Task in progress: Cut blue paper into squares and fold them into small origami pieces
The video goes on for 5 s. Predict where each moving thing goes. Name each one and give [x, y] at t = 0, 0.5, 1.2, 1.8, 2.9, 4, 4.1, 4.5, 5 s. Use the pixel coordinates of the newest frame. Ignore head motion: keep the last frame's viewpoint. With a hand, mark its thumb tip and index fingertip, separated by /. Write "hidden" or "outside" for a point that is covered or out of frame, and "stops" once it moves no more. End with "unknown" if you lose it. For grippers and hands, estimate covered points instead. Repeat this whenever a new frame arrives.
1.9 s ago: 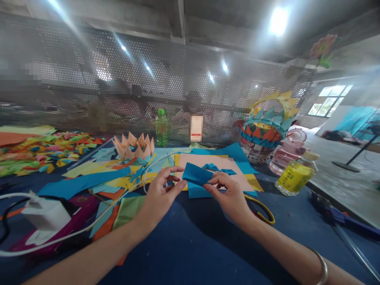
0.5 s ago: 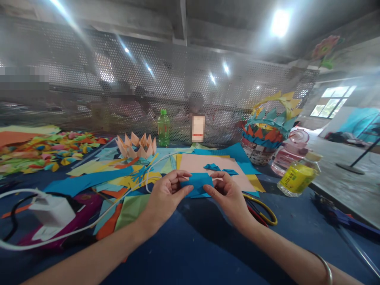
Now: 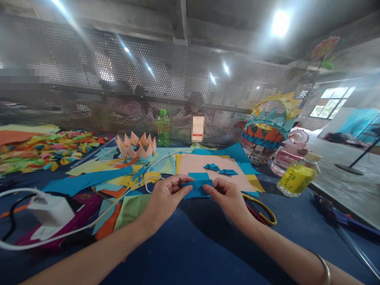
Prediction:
blue paper square: [197, 185] [196, 189] [194, 190] [196, 188] [196, 184] [193, 191] [195, 194] [190, 189] [193, 186]
left hand: [194, 187]/[194, 182] [198, 193]/[197, 185] [200, 195]/[201, 194] [202, 197]/[200, 198] [195, 192]/[190, 198] [201, 200]/[204, 188] [198, 198]/[201, 189] [194, 186]/[192, 185] [196, 184]/[193, 186]
right hand: [204, 186]/[214, 196] [203, 187]/[214, 197] [202, 191]/[211, 201] [200, 193]/[201, 201] [206, 185]/[212, 194] [207, 186]/[205, 187] [205, 188]/[204, 184] [204, 187]/[203, 188] [203, 189]/[210, 198]

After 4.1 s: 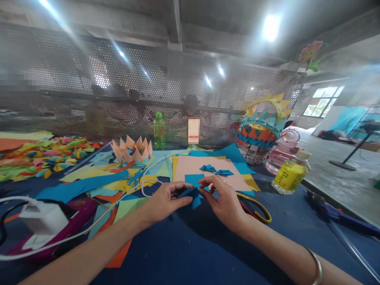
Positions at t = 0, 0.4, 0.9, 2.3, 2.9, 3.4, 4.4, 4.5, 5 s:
blue paper square: [191, 196] [185, 190] [189, 188] [186, 192] [187, 194] [187, 194] [190, 197] [189, 195] [188, 188]
left hand: [194, 199]/[197, 190] [189, 188]/[187, 187] [191, 186]/[188, 188] [193, 188]/[190, 194] [194, 191]/[191, 198] [196, 193]/[192, 199] [193, 184]/[198, 196] [200, 197]/[198, 194] [185, 186]/[178, 176]
right hand: [201, 189]/[200, 186] [199, 188]/[198, 190] [198, 191]/[206, 199] [200, 186]/[199, 194] [192, 199]/[197, 205] [191, 200]/[197, 206] [194, 196]/[199, 201] [195, 196]/[199, 201] [203, 189]/[205, 195]

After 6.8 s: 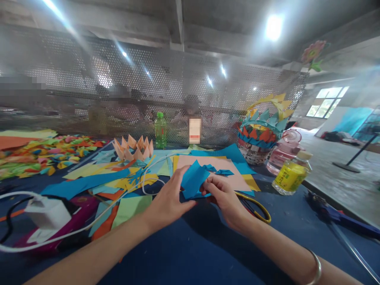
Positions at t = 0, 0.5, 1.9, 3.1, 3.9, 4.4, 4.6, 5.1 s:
blue paper square: [194, 180] [189, 180] [191, 183] [194, 190] [187, 207] [186, 220] [187, 219] [187, 214]
left hand: [196, 199]/[192, 167] [189, 183]/[189, 185] [190, 188]/[185, 186] [188, 196]/[190, 190] [191, 231]/[181, 233] [181, 247]/[180, 248] [182, 243]/[186, 242] [181, 233]/[185, 239]
right hand: [203, 182]/[205, 190] [200, 185]/[204, 184] [197, 189]/[207, 197] [199, 193]/[197, 181] [196, 214]/[194, 224] [202, 222]/[196, 235] [202, 232]/[193, 234] [194, 225]/[199, 228]

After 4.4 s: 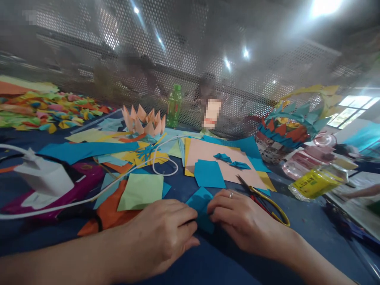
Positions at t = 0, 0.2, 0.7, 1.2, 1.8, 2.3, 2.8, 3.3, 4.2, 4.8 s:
blue paper square: [202, 209] [202, 208] [202, 203] [201, 202] [201, 201] [202, 201] [202, 202] [204, 204] [206, 212] [206, 213]
left hand: [196, 238]/[192, 238] [199, 235]/[201, 232] [200, 226]/[199, 229] [200, 222]/[199, 227] [207, 231]/[198, 227] [208, 230]/[195, 231] [204, 229]/[202, 226] [179, 206]/[202, 209] [197, 219]/[198, 225] [193, 218]/[198, 222]
right hand: [221, 215]/[212, 228] [219, 225]/[208, 225] [208, 215]/[214, 219] [209, 211]/[212, 216] [210, 212]/[213, 216] [214, 214]/[210, 208] [211, 218]/[210, 209] [226, 218]/[211, 209] [224, 239]/[206, 250] [227, 241]/[209, 255]

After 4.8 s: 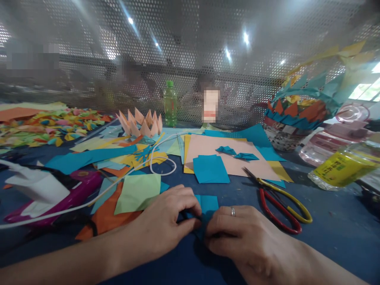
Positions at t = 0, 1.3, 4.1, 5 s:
blue paper square: [205, 211] [198, 210] [196, 210] [200, 213]
left hand: [192, 217]/[197, 221] [203, 247]/[200, 233] [193, 255]/[202, 230] [200, 263]/[202, 232]
right hand: [228, 243]/[208, 259] [218, 218]/[205, 219] [217, 222]/[198, 228] [211, 194]/[207, 196]

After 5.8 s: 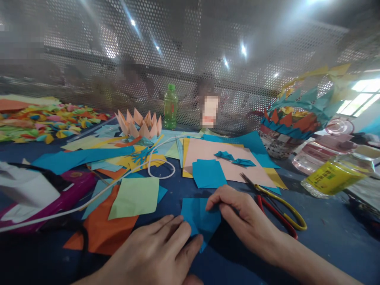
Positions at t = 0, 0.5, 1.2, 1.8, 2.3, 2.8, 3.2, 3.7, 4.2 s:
blue paper square: [201, 219] [201, 207] [199, 221] [201, 224] [208, 234] [204, 234] [204, 234] [203, 233] [205, 237]
left hand: [206, 272]/[201, 238] [197, 257]/[201, 230] [201, 264]/[198, 246] [190, 236]/[194, 244] [184, 231]/[195, 250] [194, 231]/[191, 245] [198, 230]/[193, 239] stops
right hand: [223, 207]/[209, 211] [217, 217]/[207, 217] [210, 242]/[216, 244] [205, 256]/[208, 249] [229, 224]/[205, 225] [234, 238]/[208, 263] [234, 245]/[212, 271] [236, 242]/[207, 259] [223, 258]/[210, 237]

